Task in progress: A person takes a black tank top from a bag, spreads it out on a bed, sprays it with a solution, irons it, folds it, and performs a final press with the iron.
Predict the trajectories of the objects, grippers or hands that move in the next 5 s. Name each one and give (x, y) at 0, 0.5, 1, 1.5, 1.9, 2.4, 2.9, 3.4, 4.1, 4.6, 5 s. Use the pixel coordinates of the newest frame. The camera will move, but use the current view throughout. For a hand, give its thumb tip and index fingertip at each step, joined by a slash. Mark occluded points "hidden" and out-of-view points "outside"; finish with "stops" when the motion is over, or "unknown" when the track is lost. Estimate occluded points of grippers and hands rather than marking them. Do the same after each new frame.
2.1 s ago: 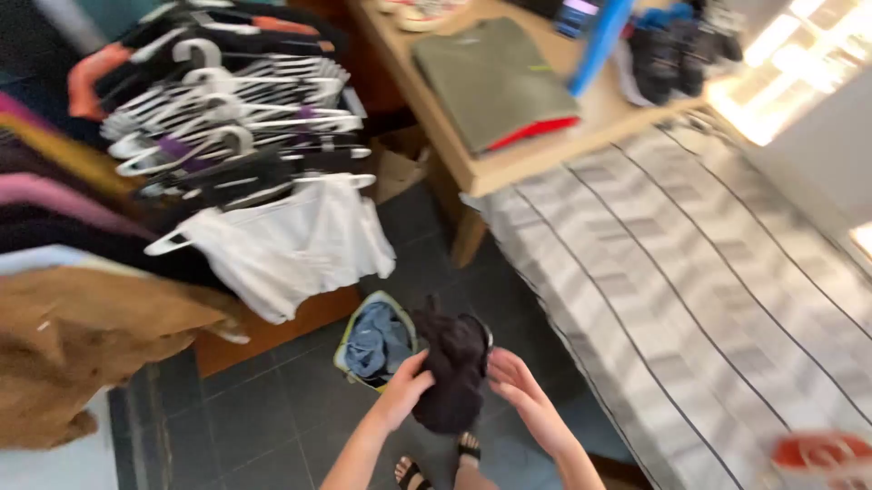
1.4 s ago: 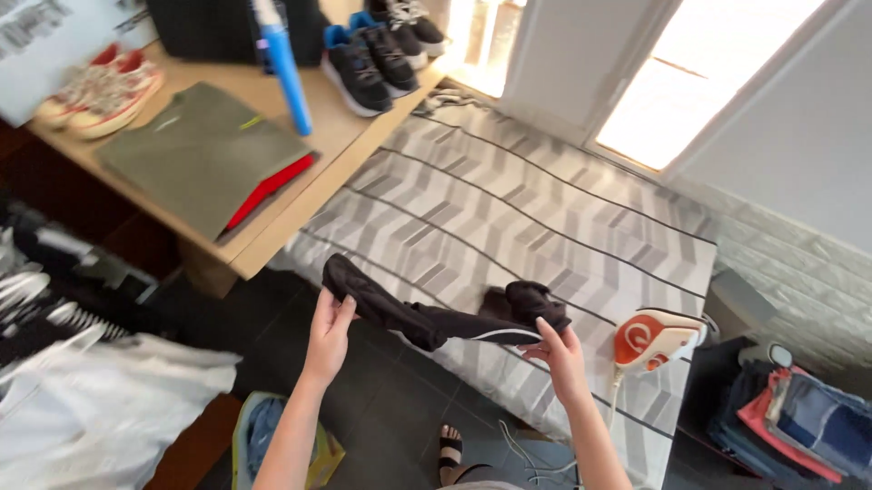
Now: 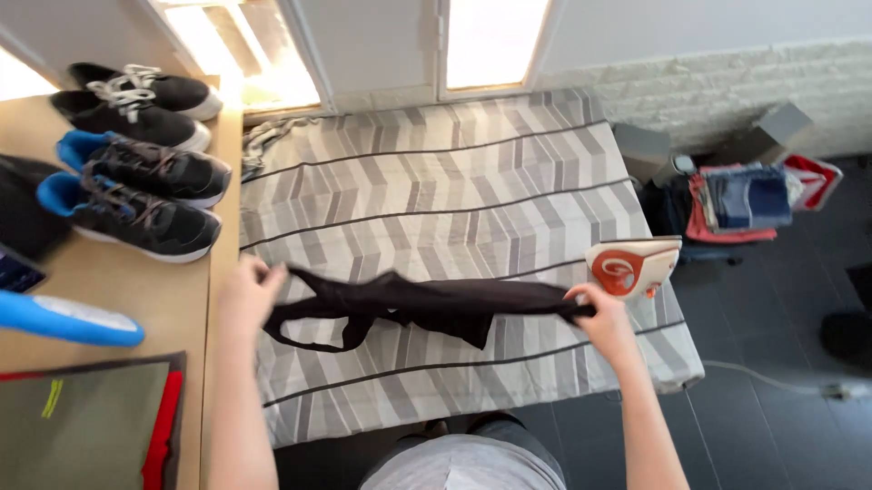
black tank top: (416, 302) (439, 320) (447, 300) (449, 135) (434, 245) (426, 272) (431, 284) (437, 286) (435, 281) (419, 283) (427, 278)
left hand: (285, 269)/(268, 277) (419, 362)/(420, 337) (388, 315)/(393, 307) (279, 137)/(283, 126) (321, 313)/(334, 303) (396, 328)/(379, 331) (370, 366)/(358, 367) (365, 361)/(351, 371) (318, 253)/(300, 253) (297, 227)/(292, 232) (313, 226)/(309, 220)
right hand: (572, 318)/(566, 297) (550, 366)/(542, 352) (545, 305)/(543, 286) (624, 125)/(612, 106) (584, 327)/(563, 309) (550, 333)/(555, 333) (557, 342)/(561, 342) (549, 318)/(553, 313) (499, 220)/(508, 214) (481, 179)/(489, 181) (488, 171)/(510, 169)

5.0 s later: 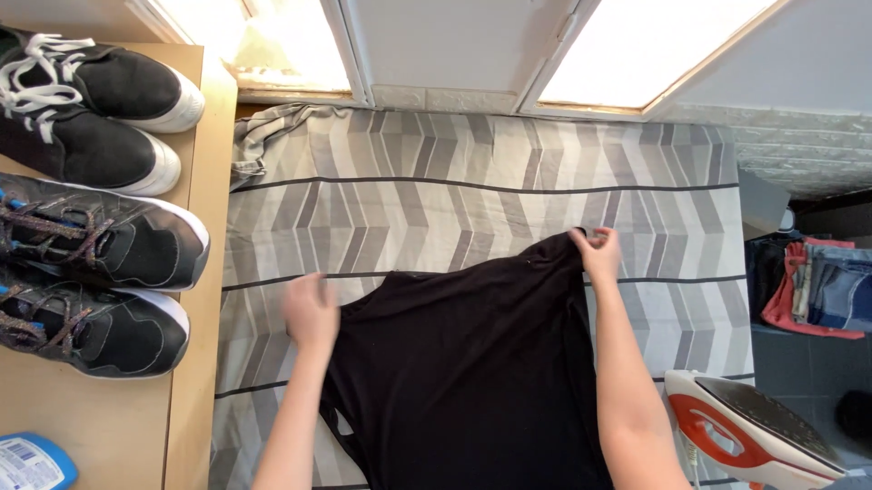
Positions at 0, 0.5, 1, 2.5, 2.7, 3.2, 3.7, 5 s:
black tank top: (466, 381) (466, 371) (471, 365) (493, 375) (474, 372) (485, 378) (477, 381) (467, 388)
left hand: (326, 285)/(322, 276) (387, 265)/(385, 269) (397, 263)/(380, 256) (599, 391)/(603, 379) (465, 434)/(454, 419) (337, 381)/(307, 380) (278, 420)/(275, 421) outside
right hand: (567, 231)/(594, 232) (590, 232)/(598, 232) (599, 228)/(609, 226) outside outside (588, 460)/(602, 441) (603, 451)/(608, 443) outside

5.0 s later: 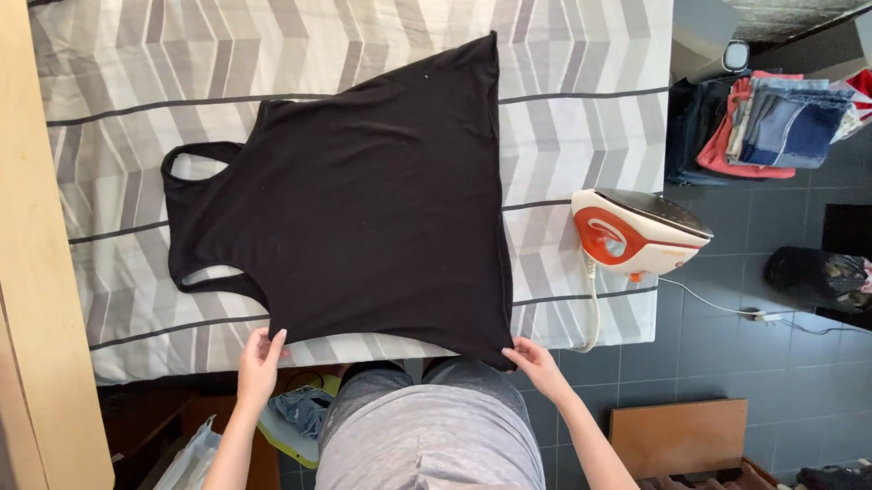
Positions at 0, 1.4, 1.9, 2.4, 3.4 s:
black tank top: (365, 218) (349, 203) (342, 193) (343, 171) (320, 251)
left hand: (281, 334)/(283, 336) (233, 152)/(226, 149) (275, 102)/(274, 103) (260, 89)/(254, 85) (382, 191)/(383, 159)
right hand: (505, 350)/(503, 354) (467, 92)/(478, 72) (479, 58)/(502, 56) (495, 30)/(510, 31) (383, 191)/(383, 158)

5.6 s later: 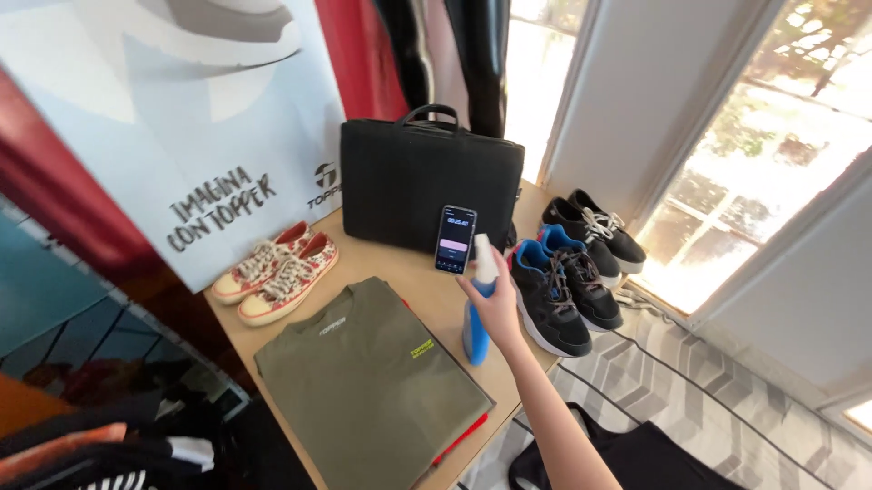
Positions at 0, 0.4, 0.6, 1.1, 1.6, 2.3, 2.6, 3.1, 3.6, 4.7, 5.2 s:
blue spray bottle: (480, 302) (523, 352) (614, 455) outside outside outside outside outside outside outside (562, 345)
right hand: (459, 277)/(492, 243) (525, 314)/(534, 293) (642, 405)/(636, 382) outside outside outside outside outside outside outside (579, 318)/(587, 299)

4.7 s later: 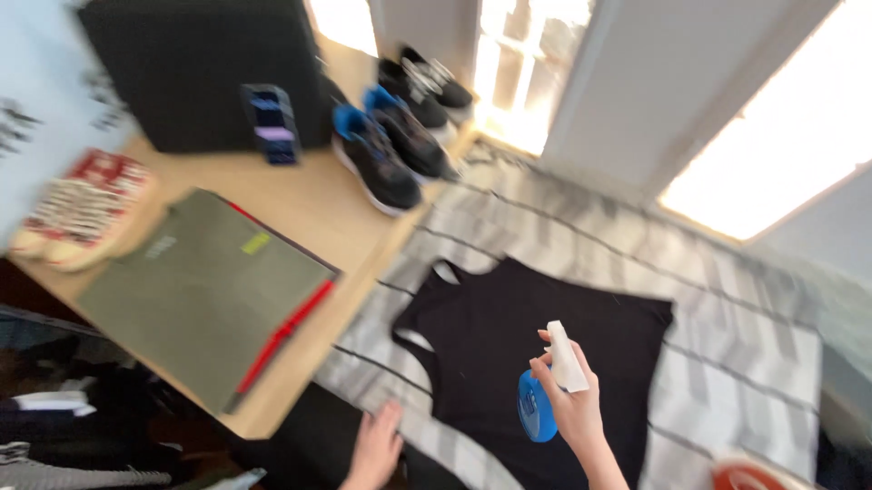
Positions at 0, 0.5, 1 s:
blue spray bottle: (548, 384) (351, 190) (299, 166)
right hand: (534, 361)/(540, 338) (331, 154)/(338, 134) (280, 126)/(289, 112)

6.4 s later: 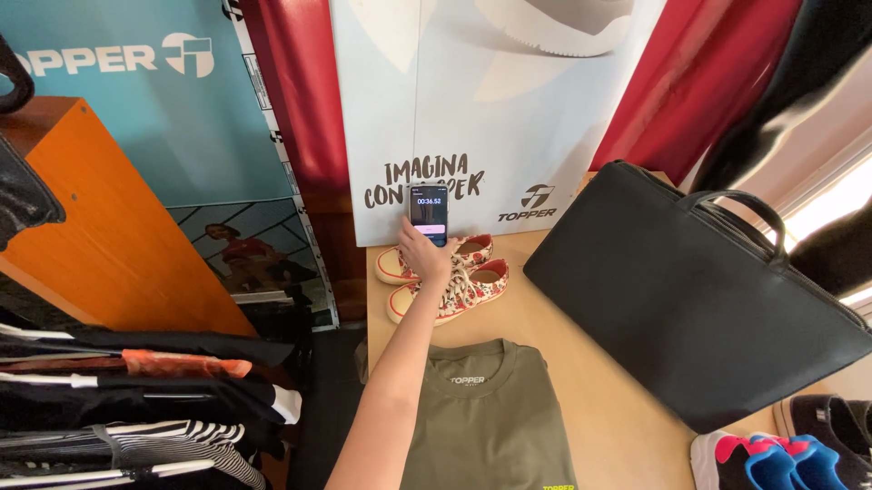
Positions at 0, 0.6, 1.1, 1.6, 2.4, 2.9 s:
left hand: (452, 240)/(403, 218) (449, 244)/(417, 230) outside outside outside outside
right hand: outside/(682, 474) outside/(630, 481) outside outside unknown

